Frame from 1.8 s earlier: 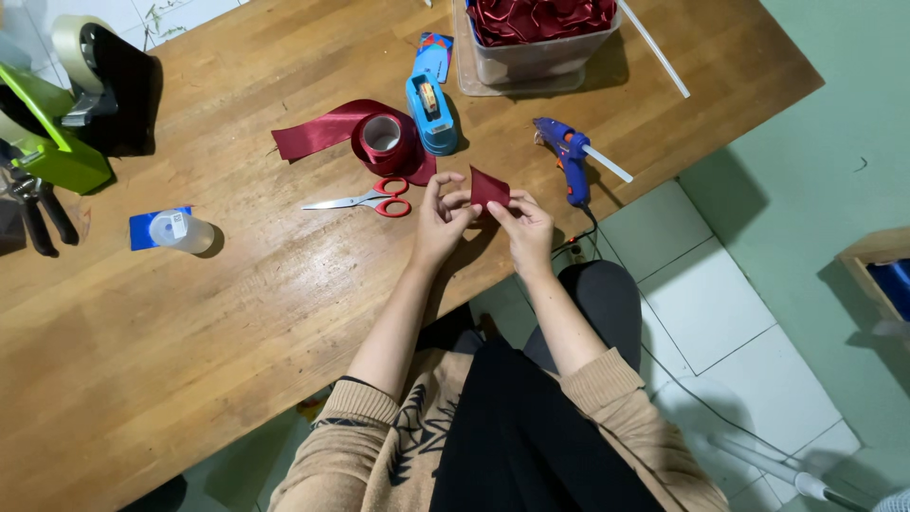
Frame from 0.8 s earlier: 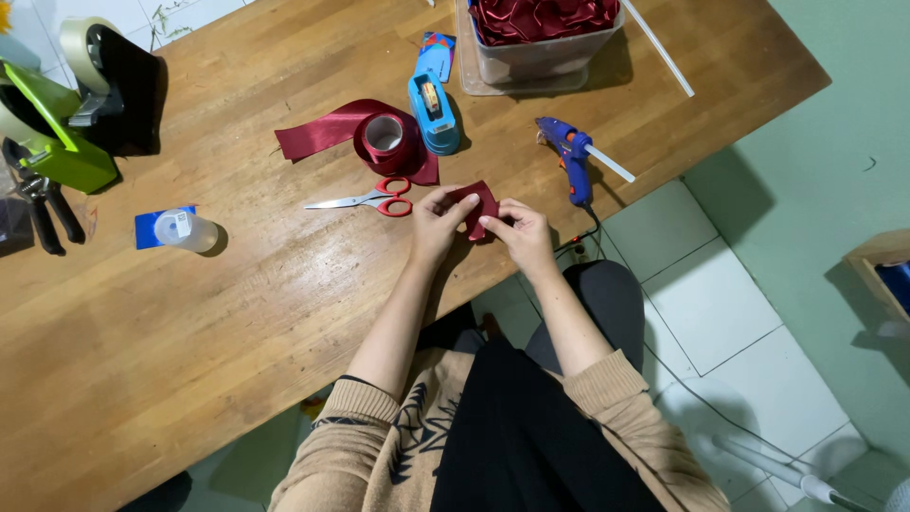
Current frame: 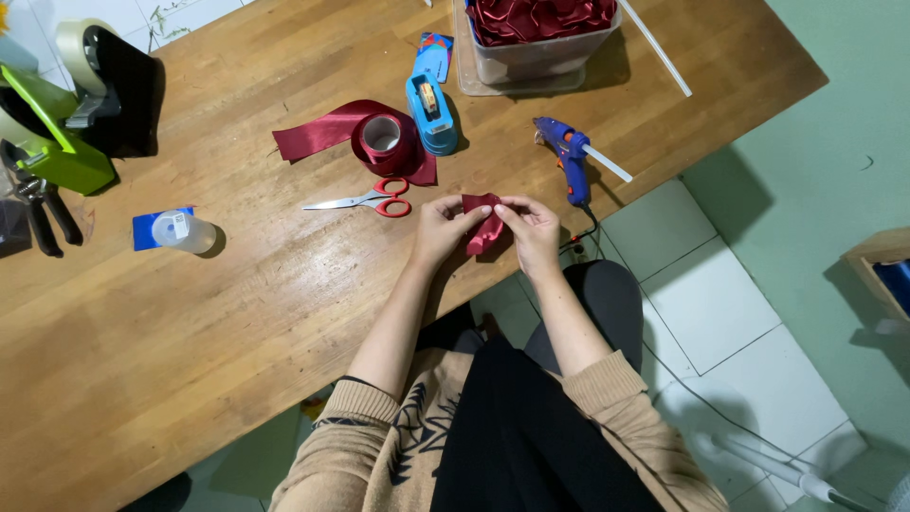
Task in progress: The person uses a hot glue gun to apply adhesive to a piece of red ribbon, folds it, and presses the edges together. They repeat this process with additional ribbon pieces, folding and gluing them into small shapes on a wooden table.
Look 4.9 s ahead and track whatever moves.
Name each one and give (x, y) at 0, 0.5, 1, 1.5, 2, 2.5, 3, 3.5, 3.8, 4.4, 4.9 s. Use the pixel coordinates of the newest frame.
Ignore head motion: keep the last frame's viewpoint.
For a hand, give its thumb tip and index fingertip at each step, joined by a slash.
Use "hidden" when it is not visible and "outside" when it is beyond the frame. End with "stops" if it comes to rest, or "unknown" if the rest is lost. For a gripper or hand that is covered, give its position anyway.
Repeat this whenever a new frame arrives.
red satin ribbon piece: (483, 225) (478, 224) (476, 225) (478, 223) (478, 231) (481, 230) (480, 233) (486, 204) (492, 215) (486, 200) (494, 214)
left hand: (493, 206)/(485, 200) (470, 193)/(476, 199) (469, 197)/(474, 202) (478, 197)/(483, 201) (485, 206)/(488, 207) (484, 204)/(487, 210) (486, 207)/(488, 211) (496, 219)/(475, 174) (499, 224)/(482, 174) (473, 199)/(470, 187) (483, 211)/(489, 198)
right hand: (492, 206)/(499, 197) (490, 214)/(483, 205) (488, 215)/(476, 210) (491, 209)/(489, 202) (477, 223)/(486, 220) (479, 220)/(483, 222) (480, 224)/(483, 224) (498, 201)/(500, 205) (504, 205)/(508, 203) (569, 193)/(603, 182) (555, 177)/(567, 164)

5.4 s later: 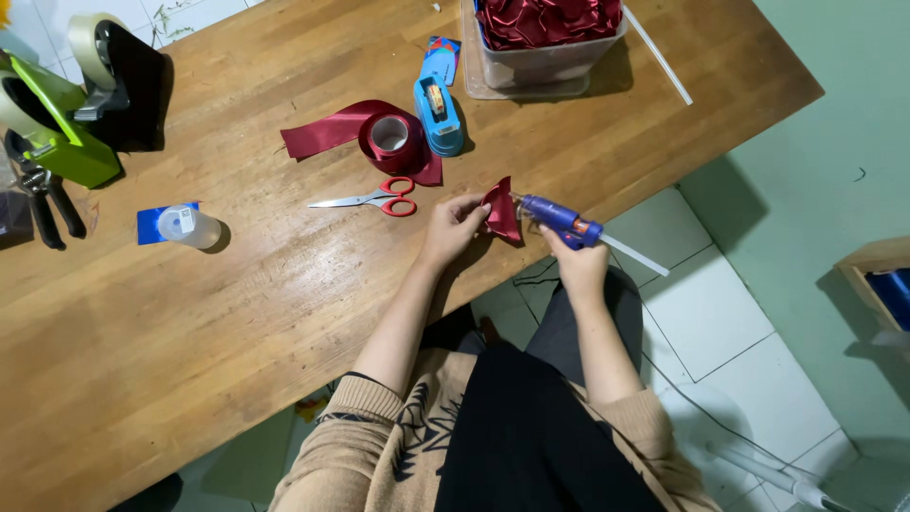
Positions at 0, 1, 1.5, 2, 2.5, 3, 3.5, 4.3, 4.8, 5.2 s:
blue hot glue gun: (563, 223) (552, 224) (556, 224) (563, 223) (569, 224) (553, 237) (554, 236) (563, 235) (580, 174) (577, 143)
right hand: (545, 230)/(559, 236) (536, 237)/(552, 241) (541, 238)/(557, 244) (549, 237)/(561, 244) (557, 240)/(567, 247) (546, 252)/(559, 258) (548, 253)/(563, 259) (554, 251)/(568, 257) (562, 191)/(584, 186) (568, 167)/(587, 152)

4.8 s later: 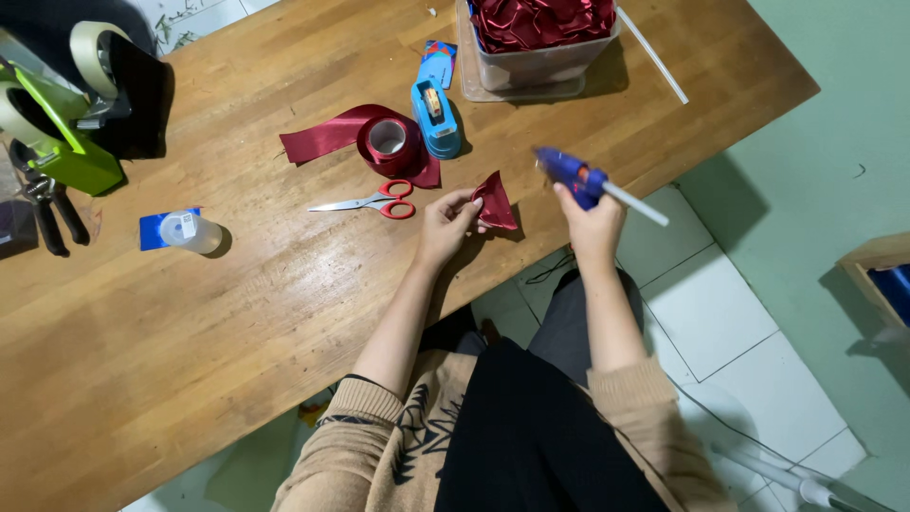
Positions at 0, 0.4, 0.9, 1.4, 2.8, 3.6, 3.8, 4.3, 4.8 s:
red satin ribbon piece: (495, 203) (494, 202) (493, 200) (489, 195) (487, 183) (487, 182) (488, 181) (482, 182) (482, 186)
blue hot glue gun: (574, 174) (571, 143) stops
left hand: (477, 201)/(481, 190) (478, 200)/(481, 190) (479, 198)/(481, 188) (478, 197)/(479, 182) (492, 209)/(489, 200) (495, 212)/(488, 201) (493, 211)/(486, 202) (480, 204)/(465, 195) (481, 202)/(442, 184)
right hand: (557, 191)/(580, 185) (563, 167)/(582, 152) (567, 194)/(586, 174) (502, 214)/(524, 181) (498, 213)/(510, 194) (498, 208)/(508, 200) (495, 207)/(505, 204) (489, 202)/(506, 198) (483, 206)/(510, 186)

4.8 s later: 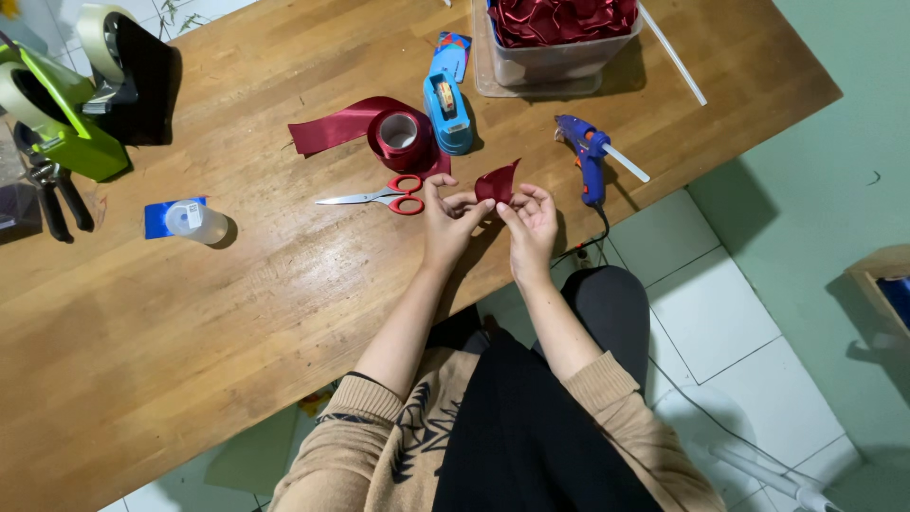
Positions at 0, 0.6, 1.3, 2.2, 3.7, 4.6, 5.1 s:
red satin ribbon piece: (495, 183) (495, 183) (496, 184) (497, 234) (511, 184) (514, 185) (512, 193)
left hand: (493, 201)/(454, 181) (491, 200)/(453, 183) (490, 201)/(454, 180) (478, 217)/(455, 158) (498, 209)/(493, 189) (504, 212)/(498, 203) (500, 212)/(478, 192)
right hand: (495, 204)/(524, 185) (497, 206)/(525, 182) (499, 207)/(528, 183) (547, 201)/(500, 217) (538, 203)/(526, 183) (503, 210)/(516, 204) (507, 211)/(519, 213)

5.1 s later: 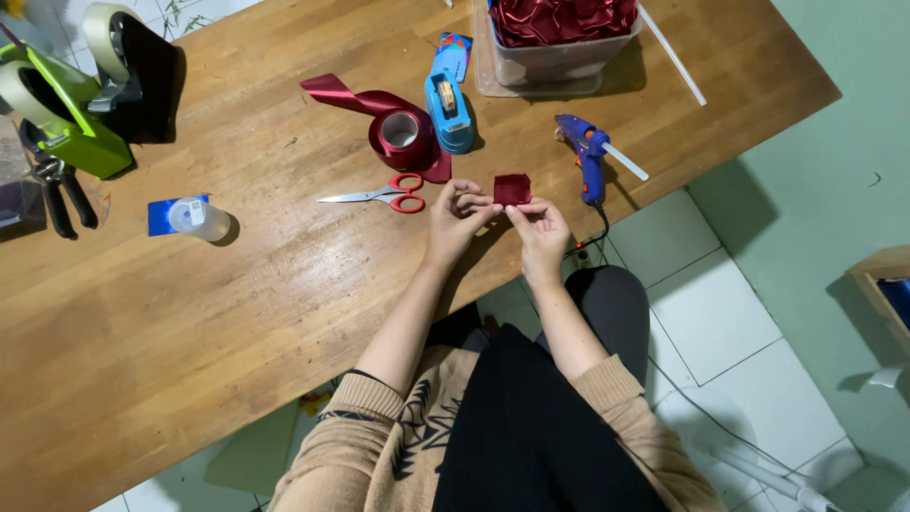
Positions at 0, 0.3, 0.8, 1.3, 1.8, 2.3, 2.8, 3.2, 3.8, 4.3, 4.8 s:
red satin ribbon piece: (512, 189) (513, 194) (512, 193) (502, 170) outside hidden hidden hidden hidden hidden hidden
red satin ribbon piece: (439, 169) (439, 169) (439, 169) (439, 169) (439, 169) (439, 169) (443, 162) (444, 169) (465, 203) (523, 224) (515, 225)
left hand: (500, 208)/(479, 189) (502, 209)/(468, 179) (502, 207)/(476, 183) (499, 189)/(487, 182) outside (489, 56)/(515, 35) (439, 185)/(448, 163) (436, 178)/(443, 170) (461, 229)/(465, 226) (530, 252)/(531, 232) (517, 197)/(509, 179)
right hand: (507, 207)/(519, 209) (511, 206)/(534, 207) (509, 203)/(536, 203) (516, 200)/(538, 187) (520, 201)/(530, 188) (518, 200)/(526, 189) (479, 188)/(501, 169) (442, 146)/(471, 125) (463, 153)/(489, 123) (520, 200)/(524, 195) (523, 197)/(527, 190)

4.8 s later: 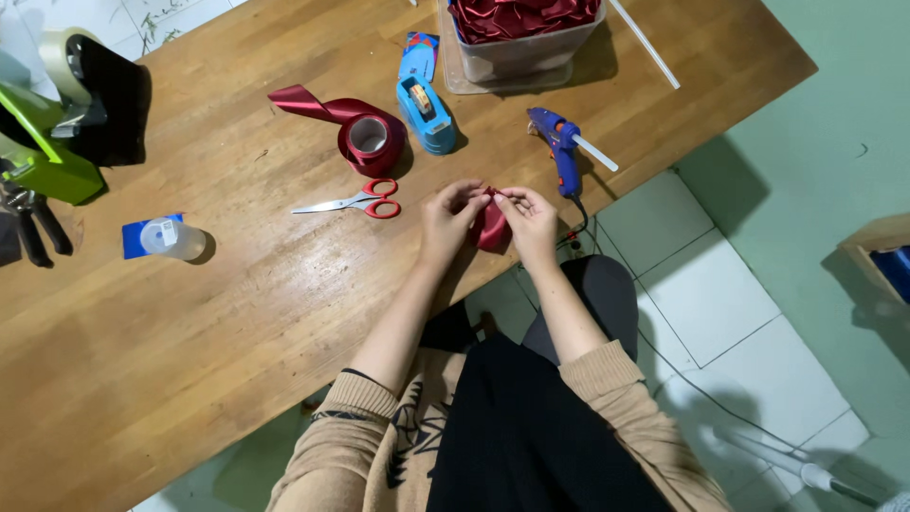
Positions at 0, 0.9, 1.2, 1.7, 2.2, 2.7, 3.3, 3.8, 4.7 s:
red satin ribbon piece: (492, 225) (492, 233) (491, 232) (489, 229) (488, 229) (491, 224) (491, 198) (477, 206) (475, 210)
red-handled scissors: (355, 202) (355, 202) (355, 202) (355, 202) (355, 202) (355, 202) (347, 206) (361, 225) (506, 240)
left hand: (488, 197)/(479, 180) (484, 205)/(487, 196) (482, 202)/(485, 197) (481, 202)/(478, 203) (478, 201)/(476, 200) (488, 203)/(477, 174) (484, 194)/(470, 177) (462, 196)/(478, 187) (484, 200)/(449, 167)
right hand: (495, 196)/(499, 189) (495, 205)/(500, 205) (502, 204)/(506, 209) (501, 201)/(507, 213) (502, 200)/(507, 212) (501, 194)/(506, 203) (384, 211)/(369, 192) (378, 242)/(387, 227) (518, 254)/(500, 253)

